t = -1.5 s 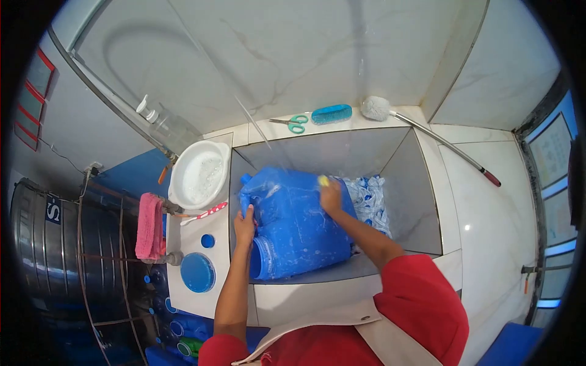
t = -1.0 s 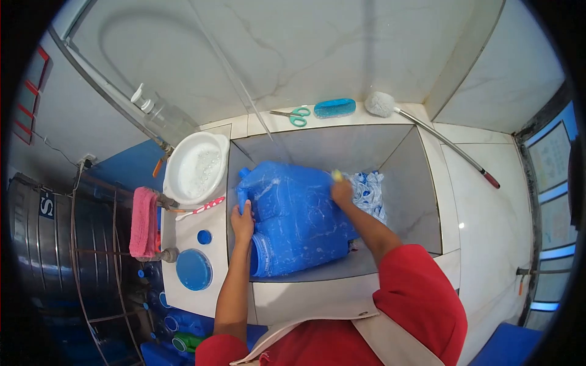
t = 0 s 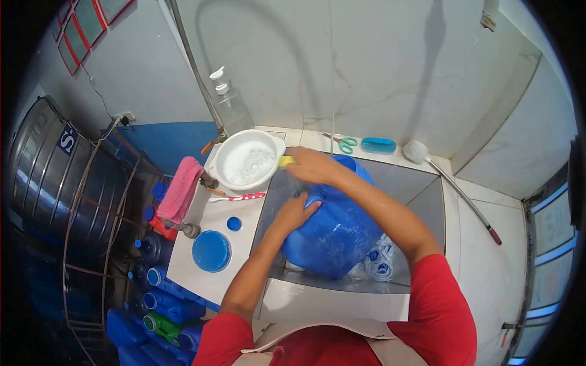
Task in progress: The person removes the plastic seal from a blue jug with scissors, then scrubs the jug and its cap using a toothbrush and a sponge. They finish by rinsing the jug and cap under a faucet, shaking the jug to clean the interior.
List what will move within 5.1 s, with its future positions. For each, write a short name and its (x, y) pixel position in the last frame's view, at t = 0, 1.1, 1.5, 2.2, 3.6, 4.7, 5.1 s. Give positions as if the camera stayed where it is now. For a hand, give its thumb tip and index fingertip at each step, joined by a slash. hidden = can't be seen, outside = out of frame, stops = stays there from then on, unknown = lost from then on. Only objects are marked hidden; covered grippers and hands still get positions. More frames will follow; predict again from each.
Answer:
blue plastic water jug: (331, 224) (350, 265) (356, 276) (349, 270) (359, 263) (357, 268) (354, 269)
yellow sponge: (286, 161) (395, 284) hidden hidden hidden hidden hidden
left hand: (321, 204)/(310, 200) (364, 284)/(362, 269) (350, 318)/(350, 314) (338, 322)/(339, 310) (348, 306)/(345, 307) (342, 315)/(338, 316) (347, 289)/(342, 284)
right hand: (288, 166)/(293, 156) (396, 306)/(397, 294) unknown

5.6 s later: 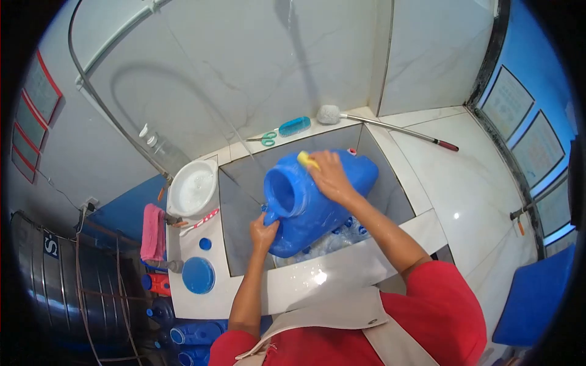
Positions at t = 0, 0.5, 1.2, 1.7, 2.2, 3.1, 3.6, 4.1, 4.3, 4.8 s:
blue plastic water jug: (316, 201) (300, 209) (301, 204) (297, 214) (300, 219) (304, 237) stops
yellow sponge: (307, 160) (306, 178) (268, 191) (292, 195) (201, 199) (199, 194) stops
teal-handled scissors: (265, 139) (265, 139) (265, 139) (265, 139) (265, 139) (265, 139) (262, 141) (229, 158) (232, 155) (347, 189)
left hand: (278, 221)/(275, 217) (276, 246)/(275, 234) (243, 208)/(251, 214) (250, 238)/(243, 238) (293, 237)/(277, 214) (207, 223)/(204, 218) (254, 156)/(259, 158) (269, 143)/(275, 148) (260, 156)/(265, 160) (304, 171)/(307, 171)
right hand: (319, 163)/(318, 156) (312, 175)/(309, 170) (276, 186)/(274, 182) (288, 195)/(287, 189) (199, 185)/(198, 184) (248, 163)/(246, 168) (268, 141)/(269, 140) (233, 155)/(231, 159) (232, 155)/(231, 161) (344, 190)/(353, 190)

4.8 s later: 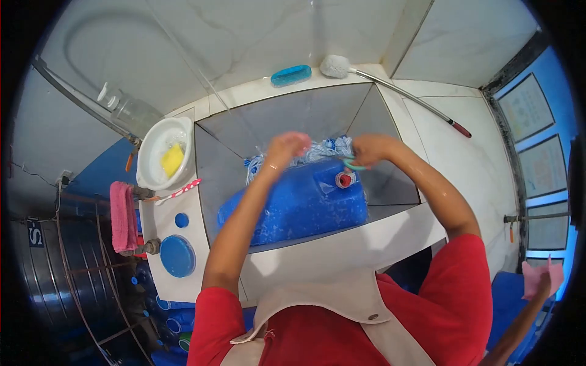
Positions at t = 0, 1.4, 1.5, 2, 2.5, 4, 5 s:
blue plastic water jug: (298, 203) (290, 207) (290, 205) (294, 202) (295, 204) (282, 209) (282, 209)
teal-handled scissors: (353, 165) hidden hidden (365, 172) (365, 164) (247, 88) (247, 88)
pink and white toothbrush: (179, 191) (179, 191) (179, 191) (179, 191) (179, 191) (179, 194) (253, 112)
left hand: (303, 138)/(305, 137) (343, 183)/(337, 180) (344, 182)/(338, 179) (352, 177)/(342, 175) (352, 171)/(345, 173) (204, 190)/(203, 181) (211, 125)/(215, 120)
right hand: (351, 167)/(360, 167) (358, 188)/(356, 179) (366, 183)/(362, 172) (376, 176)/(375, 161) (378, 171)/(370, 158) (226, 125)/(227, 130) (265, 117)/(270, 120)

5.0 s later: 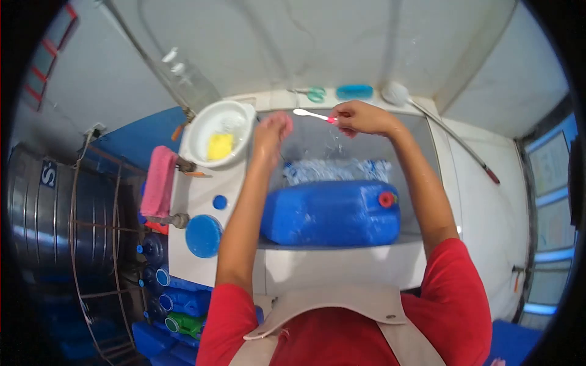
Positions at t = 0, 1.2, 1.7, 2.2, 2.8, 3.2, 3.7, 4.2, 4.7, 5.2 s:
blue plastic water jug: (330, 214) (340, 200) (337, 201) stops
pink and white toothbrush: (324, 117) (401, 179) (398, 172) (398, 175) (400, 172) (401, 169) (397, 168) (395, 166) (397, 161) (389, 156)
left hand: (282, 118)/(286, 115) (391, 177)/(385, 165) (387, 172)/(377, 165) (389, 175)/(376, 166) (387, 176)/(376, 166) (388, 175)/(378, 165) (387, 170)/(377, 159) (386, 168)/(379, 157) (383, 166)/(374, 153) (379, 167)/(375, 151)
right hand: (338, 124)/(340, 128) (409, 187)/(407, 183) (408, 178)/(405, 176) (408, 179)/(403, 175) (407, 181)/(403, 179) (406, 179)/(402, 175) (406, 174)/(403, 172) (406, 172)/(402, 169) (404, 170)/(400, 169) (399, 162)/(403, 163)

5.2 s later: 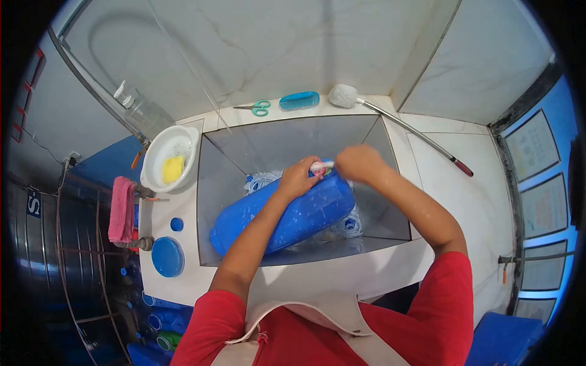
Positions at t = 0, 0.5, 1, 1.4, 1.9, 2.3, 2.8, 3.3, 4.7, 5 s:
blue plastic water jug: (282, 212) (281, 212) (286, 212) (284, 213) (285, 210) (285, 210) (279, 205) (301, 196) (258, 202) (254, 209)
pink and white toothbrush: (329, 165) (330, 169) (333, 167) (349, 173) (340, 163) (339, 164) (316, 141) (358, 141) (238, 107) (238, 107)
left hand: (323, 177)/(318, 160) (323, 175)/(317, 158) (328, 175)/(318, 168) (325, 175)/(316, 169) (325, 169)/(314, 166) (327, 164)/(314, 163) (314, 148)/(312, 141) (232, 221)/(241, 209) (178, 150)/(178, 154) (141, 150)/(139, 155)
right hand: (341, 170)/(347, 170) (349, 167)/(353, 166) (341, 171)/(345, 172) (356, 174)/(360, 170) (346, 162)/(350, 158) (350, 161)/(355, 159) (322, 153)/(331, 149) (362, 151)/(370, 153) (266, 145)/(259, 137) (281, 158)/(273, 144)

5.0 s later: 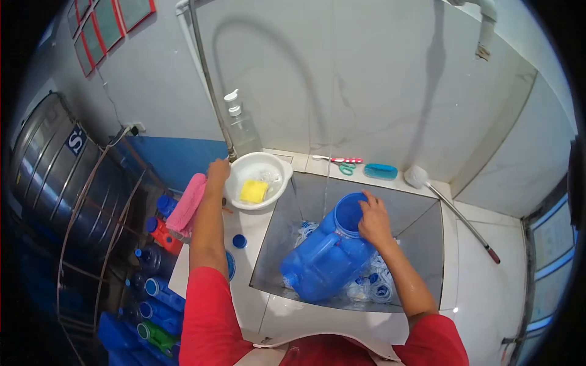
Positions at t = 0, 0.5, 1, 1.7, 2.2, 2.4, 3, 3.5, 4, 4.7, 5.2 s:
blue plastic water jug: (330, 252) (338, 258) (339, 241) (356, 235) (331, 248) (333, 248) (348, 244) (338, 248) (345, 249) (326, 206) (265, 209)
orange faucet valve lever: (221, 162) (217, 161) (217, 161) (217, 161) (217, 161) (217, 161) (217, 161) (217, 161) (219, 161) (210, 182) hidden
left hand: (227, 159)/(221, 162) (342, 238)/(333, 223) (345, 214)/(337, 204) (369, 209)/(369, 198) (321, 220)/(316, 217) (322, 231)/(322, 225) (351, 218)/(343, 207) (331, 219)/(328, 233) (236, 164)/(221, 155) (285, 256)/(291, 257) (185, 284)/(208, 272)
right hand: (367, 217)/(364, 203) (380, 226)/(384, 219) (342, 186)/(338, 187) (345, 178)/(341, 182) (347, 182)/(344, 186) (350, 185)/(349, 187) (350, 184)/(346, 186) (339, 229)/(336, 213) (342, 231)/(337, 211) (335, 155)/(329, 120) (322, 107)/(342, 101)

